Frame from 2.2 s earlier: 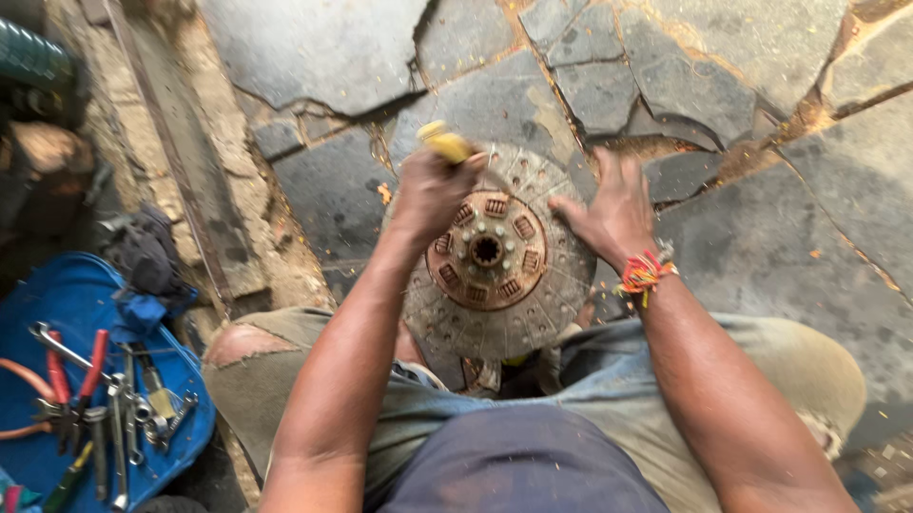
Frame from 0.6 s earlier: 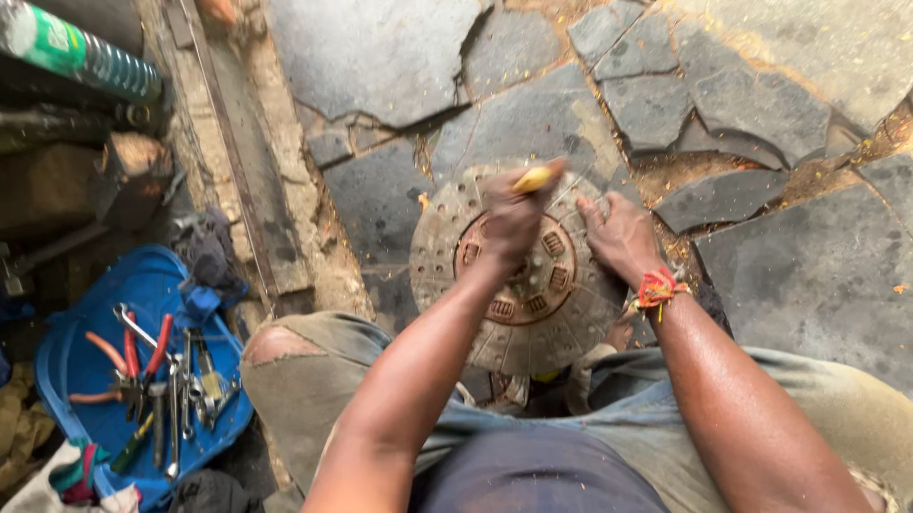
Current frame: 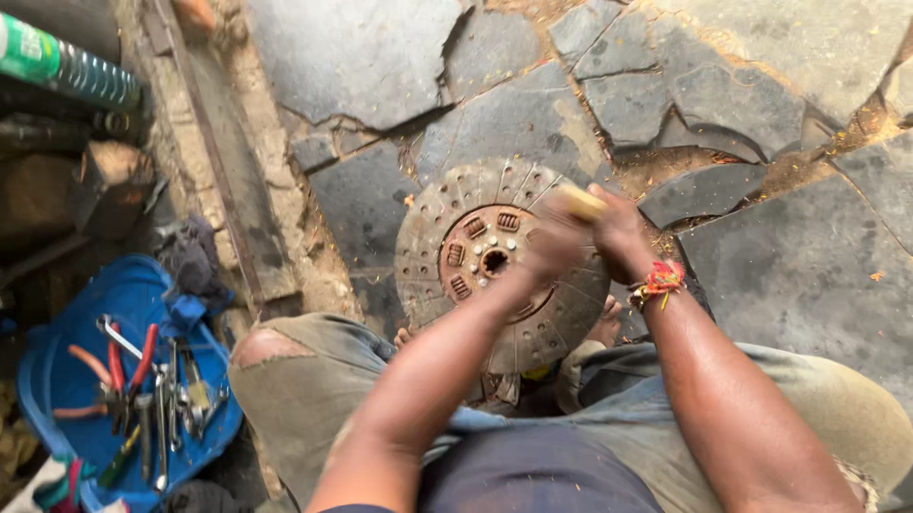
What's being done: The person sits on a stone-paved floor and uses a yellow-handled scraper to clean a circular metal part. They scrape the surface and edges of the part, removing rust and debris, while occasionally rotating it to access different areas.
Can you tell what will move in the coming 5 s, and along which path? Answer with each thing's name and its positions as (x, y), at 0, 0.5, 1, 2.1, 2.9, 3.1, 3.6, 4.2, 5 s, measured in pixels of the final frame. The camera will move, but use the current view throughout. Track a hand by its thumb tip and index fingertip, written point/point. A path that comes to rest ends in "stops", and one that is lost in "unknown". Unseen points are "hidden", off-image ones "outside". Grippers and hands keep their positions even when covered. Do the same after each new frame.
round rusty clutch disc: (499, 265) (493, 257) (492, 251) (497, 251) (501, 252) (501, 251) (511, 246) (505, 240) (500, 263)
yellow-handled scraper knife: (573, 204) (487, 177) (559, 202) (546, 177) (513, 279) (539, 254) (462, 284) (498, 241) (502, 177)
left hand: (580, 206)/(580, 218) (507, 162)/(516, 184) (577, 190)/(592, 208) (565, 195)/(571, 196) (539, 255)/(534, 287) (561, 240)/(552, 272) (493, 270)/(473, 290) (522, 240)/(512, 251) (426, 229)/(432, 247)
right hand: (591, 189)/(577, 208) (560, 197)/(578, 194) (574, 187)/(570, 201) (575, 189)/(578, 202) (573, 194)/(581, 211) (573, 185)/(585, 205) (584, 179)/(595, 199) (572, 189)/(585, 156) (476, 190)/(480, 194)

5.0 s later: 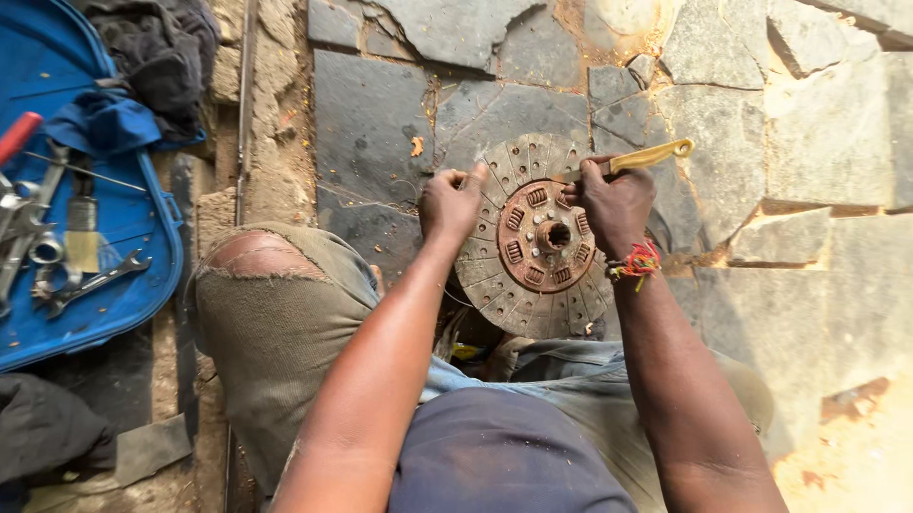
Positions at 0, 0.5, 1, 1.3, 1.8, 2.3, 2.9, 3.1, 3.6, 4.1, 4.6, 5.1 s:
round rusty clutch disc: (545, 235) (550, 220) (543, 217) (546, 222) (549, 217) (550, 209) (551, 208) (551, 211) (551, 213) (555, 210) (553, 213) (548, 227)
yellow-handled scraper knife: (622, 162) (565, 190) (541, 225) (554, 184) (559, 262) (584, 298) (591, 281) (574, 297) (688, 201) (688, 193) (695, 184) (670, 241)
right hand: (585, 160)/(580, 163) (529, 185)/(526, 196) (514, 212)/(517, 220) (522, 180)/(526, 183) (514, 244)/(528, 251) (548, 289)/(540, 271) (578, 286)/(573, 272) (561, 298)/(552, 278) (637, 199)/(631, 197) (635, 191)/(631, 193) (642, 196)/(637, 202) (621, 235)/(631, 237)

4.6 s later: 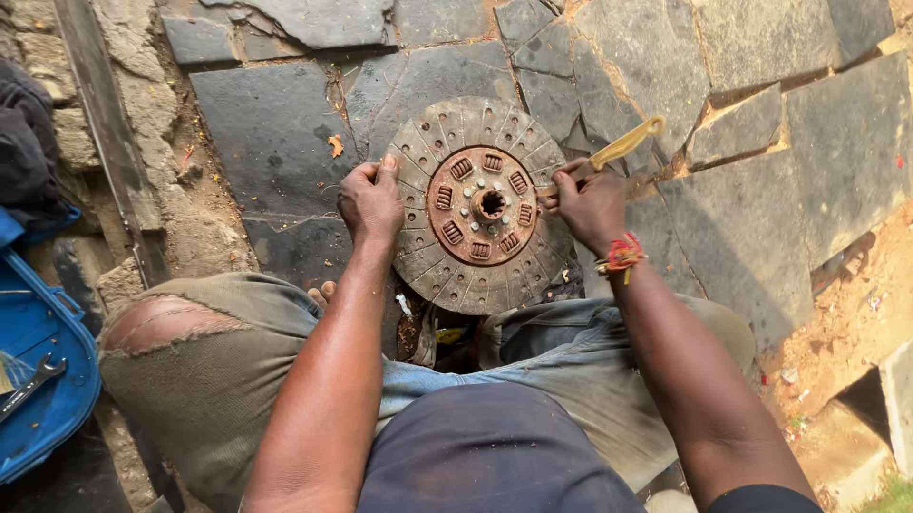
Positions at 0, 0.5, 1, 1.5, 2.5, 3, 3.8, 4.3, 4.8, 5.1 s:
round rusty clutch disc: (481, 205) (479, 220) (480, 210) (476, 209) (518, 172) (541, 169) (465, 201) (463, 206) (464, 218) (462, 215)
yellow-handled scraper knife: (602, 157) (591, 214) (518, 252) (484, 262) (620, 126) (655, 107) (647, 115) (571, 184) (559, 241) (552, 200)
left hand: (391, 160)/(393, 179) (392, 159)/(385, 183) (392, 158)/(390, 174) (390, 158)/(394, 179) (417, 122)/(421, 150) (463, 149)/(457, 162) (373, 143)/(369, 175) (382, 161)/(363, 167) stops
right hand: (559, 176)/(555, 181) (546, 216)/(556, 216) (482, 265)/(490, 266) (438, 254)/(453, 252) (624, 157)/(602, 156) (638, 152)/(616, 131) (622, 153)/(617, 148) (538, 185)/(544, 188) (533, 213)/(539, 216) (528, 205)/(529, 198)

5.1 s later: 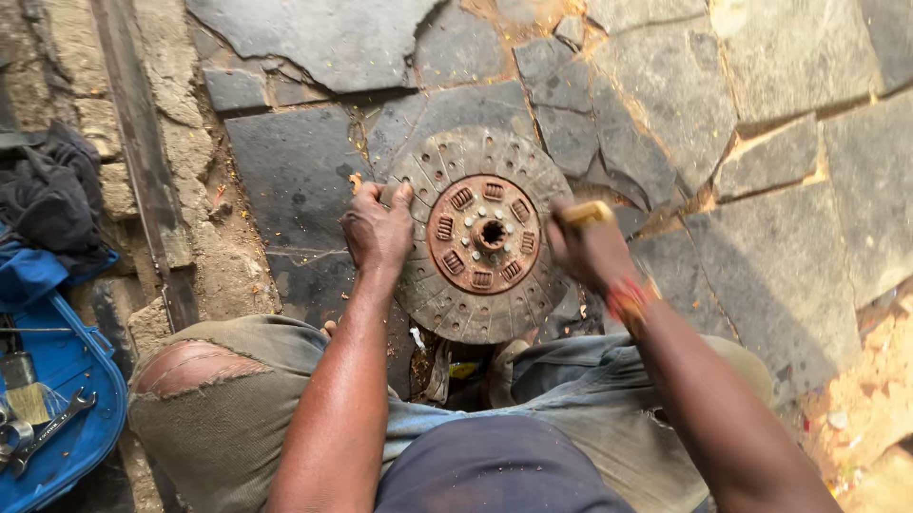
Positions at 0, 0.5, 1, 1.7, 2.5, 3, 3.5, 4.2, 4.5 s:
yellow-handled scraper knife: (575, 217) (594, 230) (597, 184) (477, 221) (505, 243) (544, 225) (544, 206) (528, 208) (501, 268)
left hand: (405, 183)/(389, 191) (408, 185)/(391, 194) (406, 186)/(395, 198) (402, 178)/(401, 200) (404, 172)/(405, 195) (399, 178)/(400, 195) (398, 203)/(400, 222) (401, 202)/(404, 220) (402, 201)/(403, 214)
right hand: (550, 222)/(551, 215) (556, 249)/(555, 253) (563, 209)/(563, 214) (461, 217)/(451, 200) (459, 218)/(463, 219) (501, 194)/(504, 208) (505, 175)/(505, 176) (498, 177)/(501, 191) (463, 244)/(463, 229)

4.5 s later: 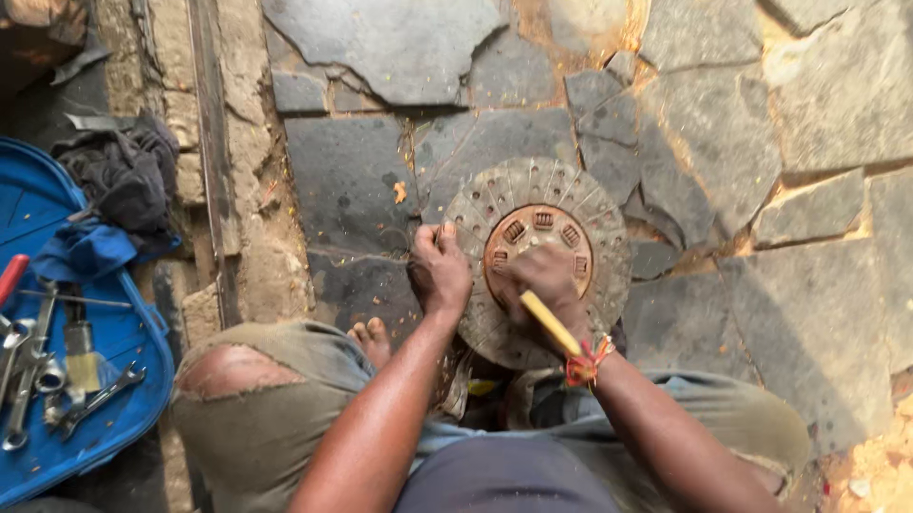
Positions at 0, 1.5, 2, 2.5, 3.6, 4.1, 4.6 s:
round rusty clutch disc: (536, 264) (534, 267) (531, 264) (534, 271) (540, 267) (540, 261) (530, 239)
yellow-handled scraper knife: (538, 309) (564, 308) (579, 273) (578, 274) (564, 328) (565, 377) (584, 376)
left hand: (446, 230)/(443, 241) (448, 217)/(446, 235) (448, 215)/(448, 234) (451, 219)/(451, 239) (455, 213)/(453, 230) (454, 208)/(453, 219) (443, 249)/(438, 260)
right hand: (503, 280)/(506, 266) (530, 279)/(530, 274) (546, 263)/(547, 256) (551, 266)/(553, 266) (529, 326)/(524, 317) (541, 333)/(540, 328) (548, 336)/(549, 324)

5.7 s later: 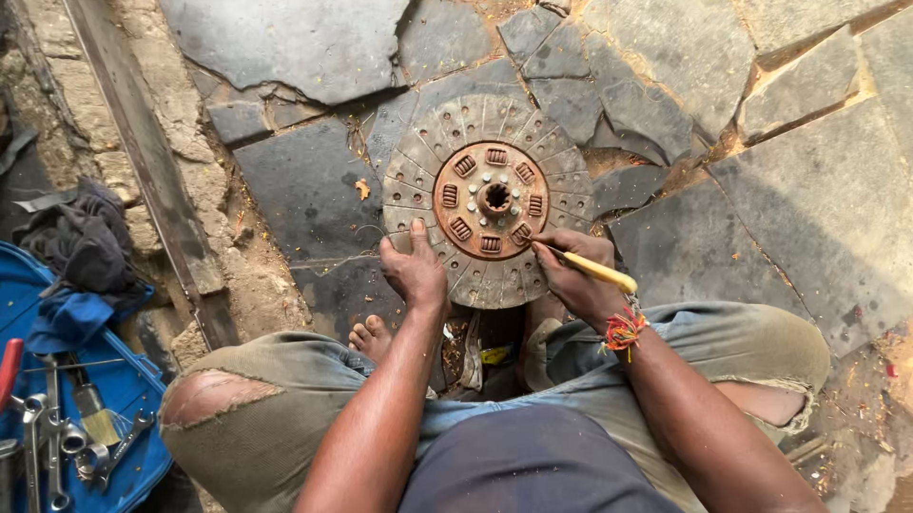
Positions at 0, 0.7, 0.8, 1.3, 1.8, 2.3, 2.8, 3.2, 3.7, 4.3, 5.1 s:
yellow-handled scraper knife: (579, 262) (576, 234) (531, 273) (575, 254) (593, 207) (562, 246) (526, 206) (564, 215) (568, 244) (539, 324) (577, 322)
left hand: (418, 221)/(408, 239) (418, 223)/(403, 238) (415, 223)/(398, 238) (415, 222)/(403, 238) (415, 223)/(405, 239) (416, 220)/(400, 234) (417, 220)/(403, 236) (418, 221)/(408, 242) (419, 218)/(407, 236) (418, 217)/(404, 233) (529, 248)/(537, 245)
right hand: (535, 244)/(535, 237) (529, 243)/(531, 239) (524, 257)/(520, 246) (532, 241)/(540, 234) (545, 223)/(539, 228) (513, 247)/(510, 240) (498, 230)/(502, 231) (523, 224)/(518, 225) (514, 243)/(515, 241) (502, 288)/(504, 291) (539, 326)/(528, 294)

